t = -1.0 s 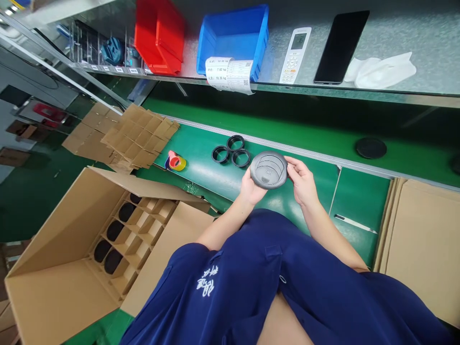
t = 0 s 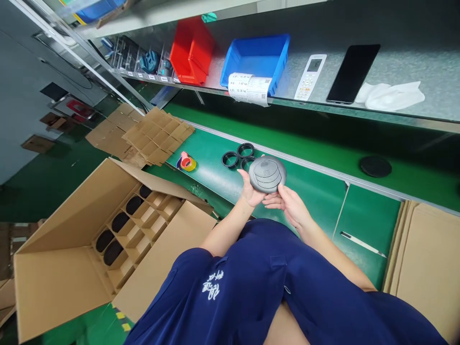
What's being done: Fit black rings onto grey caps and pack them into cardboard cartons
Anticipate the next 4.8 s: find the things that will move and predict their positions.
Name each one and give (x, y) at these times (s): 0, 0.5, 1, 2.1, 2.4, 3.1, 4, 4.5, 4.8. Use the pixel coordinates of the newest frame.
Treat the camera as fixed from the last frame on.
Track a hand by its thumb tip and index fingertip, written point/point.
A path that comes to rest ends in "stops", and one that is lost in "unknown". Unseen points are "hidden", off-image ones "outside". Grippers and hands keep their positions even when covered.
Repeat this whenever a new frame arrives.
grey louvred cap: (267, 174) (272, 186) (273, 186) (263, 177) (251, 183) (254, 174) (257, 176) stops
grey louvred cap: (375, 167) (375, 167) (375, 167) (375, 167) (375, 167) (375, 167) (340, 130) (276, 132) (240, 136)
left hand: (238, 168)/(264, 160) (251, 171)/(275, 168) (258, 171)/(277, 169) (251, 168)/(268, 169) (244, 177)/(259, 178) (223, 185)/(233, 187) (233, 187)/(238, 186) (256, 154)/(259, 152) (235, 155)/(249, 152)
right hand: (280, 183)/(276, 192) (285, 183)/(274, 177) (288, 175)/(276, 167) (271, 180)/(263, 172) (248, 198)/(246, 176) (247, 183)/(255, 167) (347, 138)/(344, 145) (279, 159)/(281, 167) (263, 165)/(263, 171)

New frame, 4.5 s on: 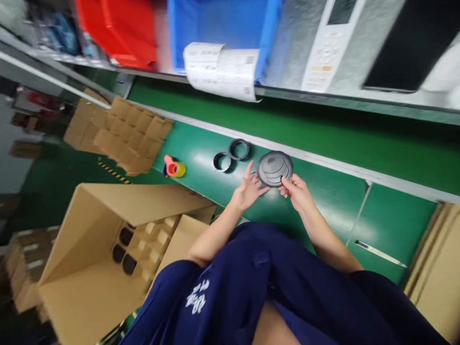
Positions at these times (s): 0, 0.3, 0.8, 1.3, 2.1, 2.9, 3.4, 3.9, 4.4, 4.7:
grey louvred cap: (275, 169) (247, 192) (247, 209) (252, 221) (251, 221) (231, 155) (233, 154) (241, 155) (271, 161) (303, 183)
grey louvred cap: outside outside outside outside outside outside outside outside (442, 169) (433, 163)
left hand: (249, 175)/(253, 166) (220, 189)/(239, 178) (206, 209)/(237, 198) (217, 216)/(248, 208) (221, 207)/(253, 202) (211, 185)/(227, 183) (207, 197)/(218, 195) (233, 177)/(235, 176) (278, 183)/(282, 172) (300, 205)/(305, 195)
right hand: (281, 179)/(283, 184) (259, 201)/(260, 200) (264, 221)/(248, 212) (268, 237)/(253, 225) (269, 227)/(252, 217) (227, 171)/(230, 146) (228, 153)/(230, 138) (282, 143)/(288, 137) outside/(455, 175) (426, 165)/(430, 167)

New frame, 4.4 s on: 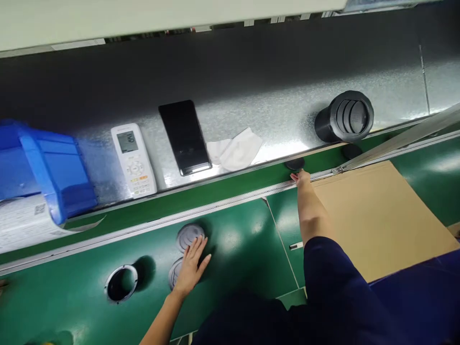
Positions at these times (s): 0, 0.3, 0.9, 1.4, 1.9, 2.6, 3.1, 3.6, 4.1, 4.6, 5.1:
grey louvred cap: (178, 274) (178, 274) (178, 274) (178, 274) (178, 274) (178, 274) (178, 274) (178, 274) (197, 286) (193, 293) outside
grey louvred cap: (190, 238) (229, 237) (235, 246) stops
grey louvred cap: (294, 165) (290, 164) (257, 170) outside outside outside (123, 309) (121, 300) (153, 269) outside outside
left hand: (208, 256)/(208, 240) (237, 264)/(237, 247) (204, 305)/(202, 296) outside/(131, 330) outside outside outside outside (162, 286)/(150, 261) outside outside
right hand: (300, 167)/(297, 169) (285, 170)/(287, 170) (262, 171)/(265, 174) outside outside outside outside/(110, 310) (104, 315)/(98, 287) (189, 305)/(186, 268) (189, 322)/(181, 280) outside

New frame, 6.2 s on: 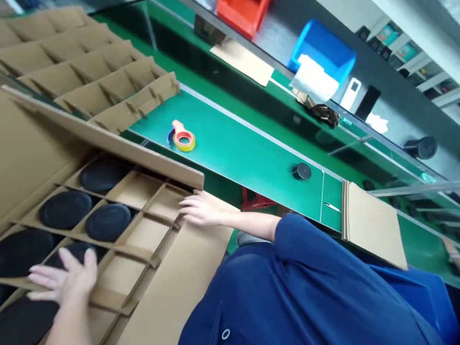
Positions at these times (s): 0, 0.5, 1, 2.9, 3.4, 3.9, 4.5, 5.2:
grey louvred cap: (301, 172) (289, 178) (273, 187) hidden hidden hidden hidden hidden
bunch of black rings: hidden hidden hidden hidden hidden (384, 281) (337, 269) (356, 277)
bunch of black rings: hidden hidden hidden hidden hidden (393, 329) (345, 319) (348, 325)
left hand: (84, 254)/(56, 250) (230, 216)/(219, 208) (284, 188)/(275, 178) unknown

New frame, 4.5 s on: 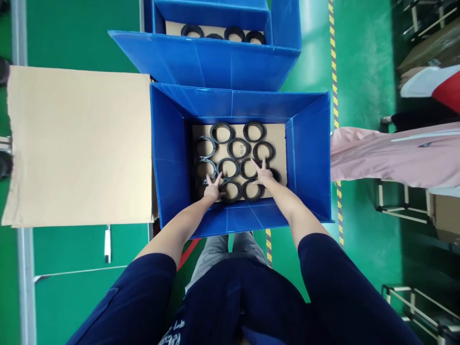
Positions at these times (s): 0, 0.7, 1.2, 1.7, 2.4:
bunch of black rings: (218, 180) (215, 180) (131, 261) outside outside
bunch of black rings: (261, 180) (265, 173) (270, 164) (203, 252) outside
left hand: (224, 195)/(220, 175) (219, 190)/(215, 176) (150, 276)/(120, 264) outside outside
right hand: (254, 185)/(253, 161) (256, 184)/(256, 164) (265, 172)/(266, 163) unknown

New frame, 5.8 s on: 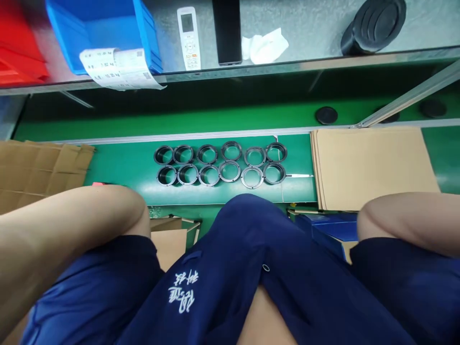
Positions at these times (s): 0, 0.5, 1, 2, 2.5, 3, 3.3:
grey louvred cap: (326, 116) (326, 116) (326, 116) (310, 128) (298, 138) (252, 167) (246, 170)

